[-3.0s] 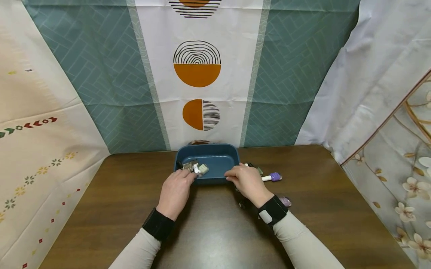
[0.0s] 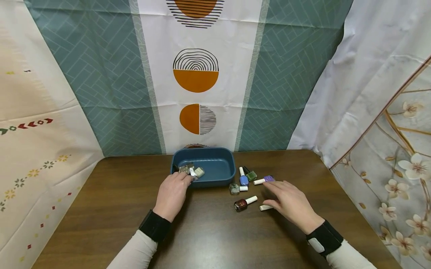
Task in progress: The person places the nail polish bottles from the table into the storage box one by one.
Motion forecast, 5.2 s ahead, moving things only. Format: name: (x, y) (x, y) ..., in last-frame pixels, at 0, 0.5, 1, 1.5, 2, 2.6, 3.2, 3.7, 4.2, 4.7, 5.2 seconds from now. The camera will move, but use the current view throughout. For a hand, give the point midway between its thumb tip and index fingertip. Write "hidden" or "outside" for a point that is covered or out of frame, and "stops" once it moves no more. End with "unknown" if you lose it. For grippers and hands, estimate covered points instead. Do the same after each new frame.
pink nail polish bottle with white cap: (271, 206) (271, 206) (271, 206) (272, 207) (272, 207) (273, 207) (270, 202) (257, 189) (242, 178) (231, 173) (224, 171)
right hand: (263, 194) (265, 202) (266, 205) (267, 206) (269, 208) (270, 209) (267, 204) (254, 191) (240, 181) (228, 177) (220, 174)

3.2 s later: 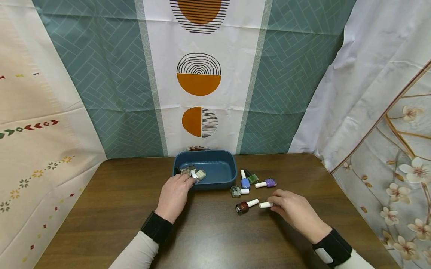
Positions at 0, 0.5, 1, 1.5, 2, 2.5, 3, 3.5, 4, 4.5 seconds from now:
pink nail polish bottle with white cap: (271, 204) (259, 191) (244, 179) (233, 175) (225, 172) (218, 174) (216, 180) (214, 181) stops
right hand: (268, 207) (256, 194) (242, 183) (230, 179) (222, 177) (216, 178) (214, 181) (213, 182) stops

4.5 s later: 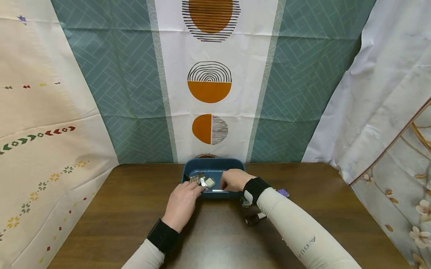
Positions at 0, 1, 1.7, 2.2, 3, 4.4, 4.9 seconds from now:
right hand: (221, 192) (225, 185) (233, 183) (242, 183) (259, 187) (275, 195) (278, 195)

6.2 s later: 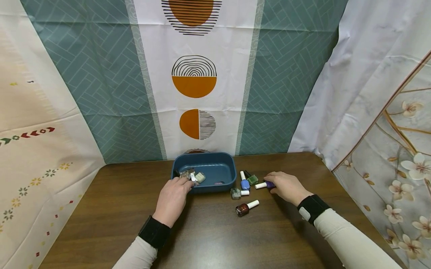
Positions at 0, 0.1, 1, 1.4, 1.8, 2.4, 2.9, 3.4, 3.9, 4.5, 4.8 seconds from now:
purple nail polish bottle with white cap: (266, 185) (266, 184) (265, 185) (265, 185) (266, 187) (264, 184) (258, 180) (250, 178) (240, 175) (230, 175) (225, 175)
right hand: (266, 186) (266, 187) (265, 188) (266, 188) (266, 189) (265, 187) (258, 182) (249, 180) (240, 179) (230, 178) (226, 177)

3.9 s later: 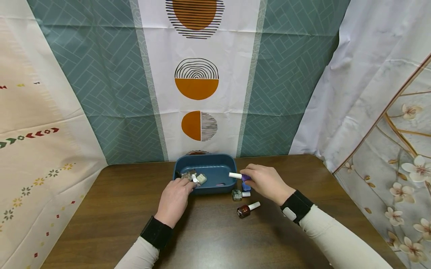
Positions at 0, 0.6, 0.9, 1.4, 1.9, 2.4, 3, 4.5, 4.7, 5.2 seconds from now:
purple nail polish bottle with white cap: (241, 176) (231, 177) (227, 176) (220, 176) (217, 177) (215, 179) stops
right hand: (241, 180) (232, 179) (228, 178) (221, 179) (218, 180) (216, 182) (215, 182) (213, 183) (213, 183) (211, 177)

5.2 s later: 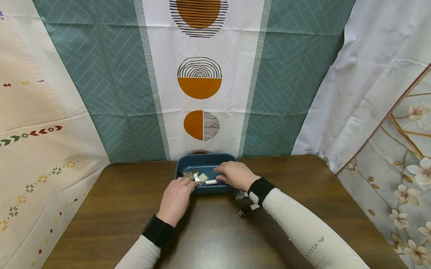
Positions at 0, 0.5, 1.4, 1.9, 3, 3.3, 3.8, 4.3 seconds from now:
right hand: (213, 176) (224, 176) (241, 184) (246, 191) (254, 207) stops

